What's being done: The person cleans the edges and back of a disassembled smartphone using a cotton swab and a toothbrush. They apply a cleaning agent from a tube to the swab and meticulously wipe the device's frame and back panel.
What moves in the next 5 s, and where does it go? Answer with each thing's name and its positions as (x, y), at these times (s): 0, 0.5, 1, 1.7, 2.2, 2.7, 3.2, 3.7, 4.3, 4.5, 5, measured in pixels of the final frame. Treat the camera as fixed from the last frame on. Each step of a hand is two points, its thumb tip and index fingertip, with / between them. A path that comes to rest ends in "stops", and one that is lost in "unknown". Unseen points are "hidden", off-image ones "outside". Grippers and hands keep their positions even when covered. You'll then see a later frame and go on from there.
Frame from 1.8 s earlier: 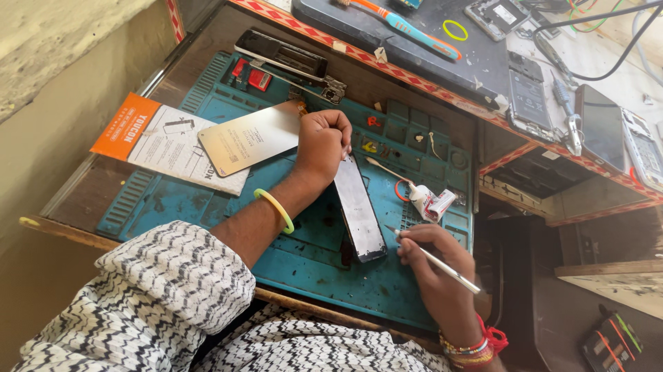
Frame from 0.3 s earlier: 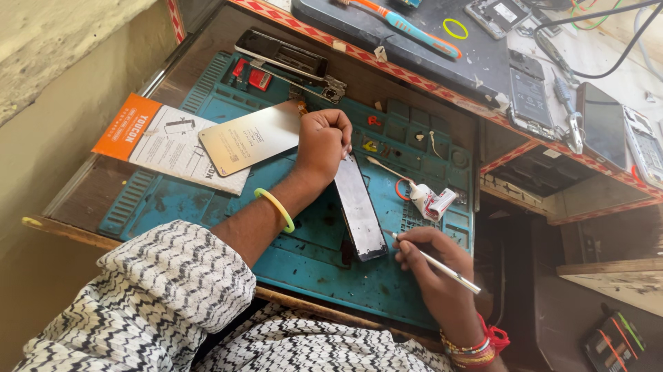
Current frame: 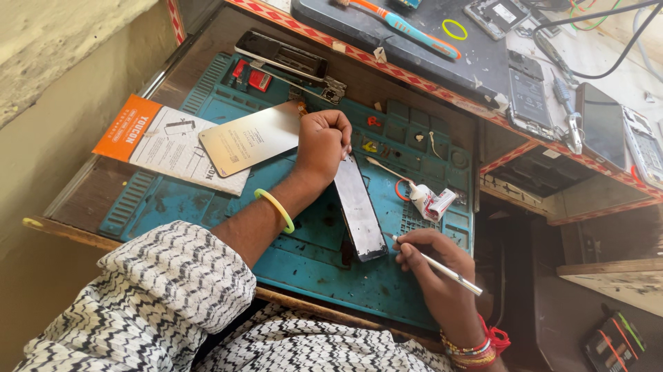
silver craft knife: (436, 265) (440, 256) (450, 259) (445, 272) (437, 275) (437, 273) (438, 270) (436, 273) (443, 262) (447, 250) (433, 159)
left hand: (339, 141)/(345, 141) (341, 141)/(347, 142) (340, 141)/(346, 141) (341, 141)/(346, 141) (339, 141)/(346, 141) (340, 141)/(346, 141) (340, 142)/(345, 142) (339, 142)/(345, 142) (340, 145)/(346, 144) (345, 140)/(350, 145) (370, 128)/(372, 144)
right hand: (405, 245)/(401, 238) (407, 238)/(407, 243) (413, 240)/(407, 244) (408, 251)/(408, 245) (401, 256)/(403, 252) (401, 255)/(404, 244) (401, 255)/(406, 251) (399, 255)/(400, 248) (408, 246)/(406, 235) (417, 230)/(407, 218) (411, 143)/(402, 145)

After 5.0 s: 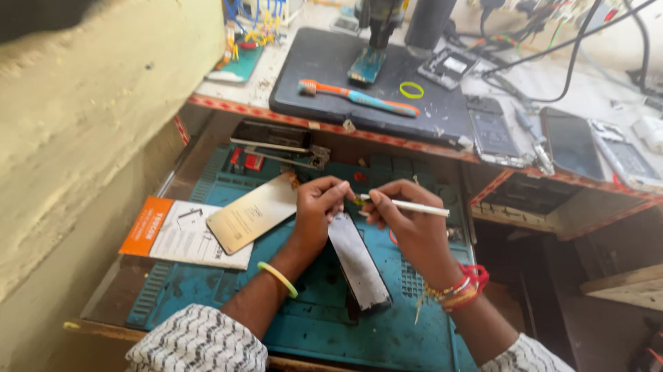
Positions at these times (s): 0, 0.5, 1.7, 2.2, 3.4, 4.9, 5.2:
silver craft knife: (402, 205) (397, 198) (407, 206) (425, 228) (439, 338) (394, 282) (397, 291)
silver and black smartphone frame: (357, 258) (357, 261) (358, 265) (347, 267) stops
left hand: (343, 185)/(349, 198) (354, 190)/(350, 205) (341, 177)/(345, 200) (327, 174)/(326, 194) (324, 176)/(320, 195) (327, 177)/(324, 197) (329, 178)/(325, 198)
right hand: (378, 194)/(372, 197) (372, 189)/(366, 196) (392, 194)/(383, 203) (405, 220)/(399, 231) (410, 323)/(410, 324) (367, 270)/(375, 271) (368, 276)/(375, 276)

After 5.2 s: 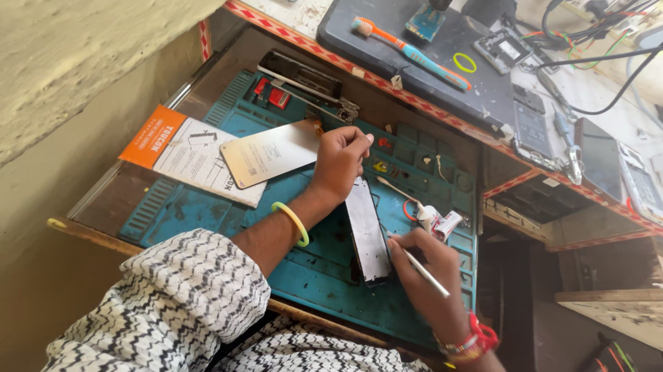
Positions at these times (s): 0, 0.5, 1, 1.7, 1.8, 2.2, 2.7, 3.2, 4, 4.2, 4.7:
silver craft knife: (416, 263) (414, 258) (409, 268) (404, 253) (408, 271) (402, 259) (402, 255) (426, 259) (417, 255) (409, 243) (410, 245)
right hand: (390, 243)/(396, 244) (388, 238)/(395, 241) (386, 248)/(394, 250) (381, 236)/(390, 238) (385, 248)/(393, 251) (381, 240)/(389, 244) (382, 236)/(389, 238) (399, 242)/(400, 246) (391, 235)/(393, 238) (385, 226)/(392, 228) (386, 227)/(392, 228)

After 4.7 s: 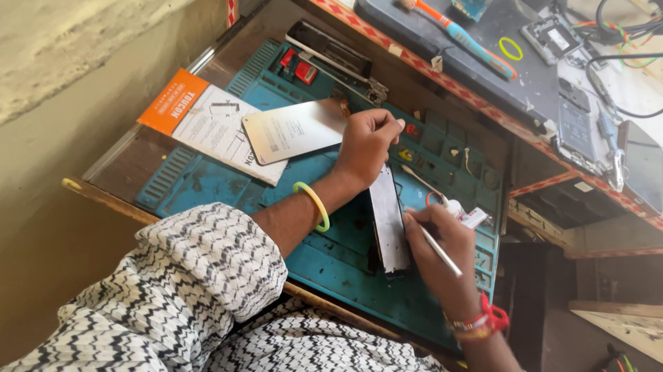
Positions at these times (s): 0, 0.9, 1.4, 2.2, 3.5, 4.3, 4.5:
silver craft knife: (430, 240) (426, 205) (425, 197) (438, 259) (425, 200) (440, 242) (447, 278)
right hand: (407, 219)/(412, 221) (403, 193)/(405, 198) (401, 184)/(403, 190) (411, 230)/(414, 230) (403, 188)/(407, 192) (410, 221)/(417, 226) (416, 251)/(424, 252)

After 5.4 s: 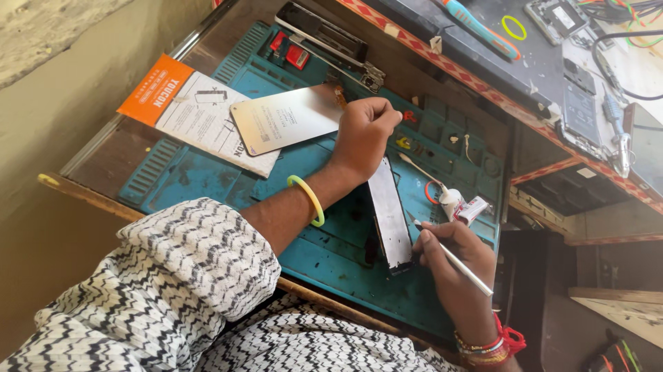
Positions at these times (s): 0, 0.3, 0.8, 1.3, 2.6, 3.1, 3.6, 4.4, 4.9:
silver craft knife: (451, 256) (450, 257) (444, 256) (436, 265) (432, 242) (432, 238) (437, 239) (429, 235) (429, 235)
silver and black smartphone frame: (390, 214) (389, 213) (388, 214) (392, 211) (388, 214) (389, 219) (386, 219) (403, 226) (385, 225)
left hand: (397, 112)/(384, 132) (397, 111)/(385, 133) (397, 111)/(384, 132) (398, 111)/(387, 130) (397, 115)/(386, 134) (398, 118)/(385, 138) (395, 123)/(383, 143) (416, 129)/(403, 149) (398, 130)/(385, 145)
right hand: (424, 234)/(422, 232) (424, 237)/(421, 233) (418, 233)/(417, 229) (414, 240)/(418, 236) (409, 223)/(411, 216) (409, 219)/(413, 214) (421, 224)/(424, 213) (442, 211)/(451, 208) (476, 59)/(484, 35)

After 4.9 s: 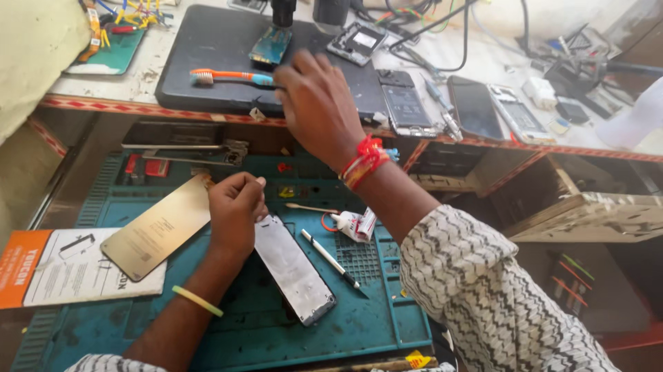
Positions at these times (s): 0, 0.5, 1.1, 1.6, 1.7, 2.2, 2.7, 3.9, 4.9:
orange and blue toothbrush: (259, 80) (270, 93) (373, 305) (402, 300) (412, 297) (386, 319) (385, 321) (356, 289) (332, 280)
right hand: (287, 99)/(281, 79) (299, 118)/(296, 103) (393, 312)/(382, 304) (417, 313)/(409, 298) (415, 310)/(408, 293) (370, 319)/(360, 302) (397, 323)/(384, 308) (381, 319)/(361, 290) (357, 303)/(329, 271)

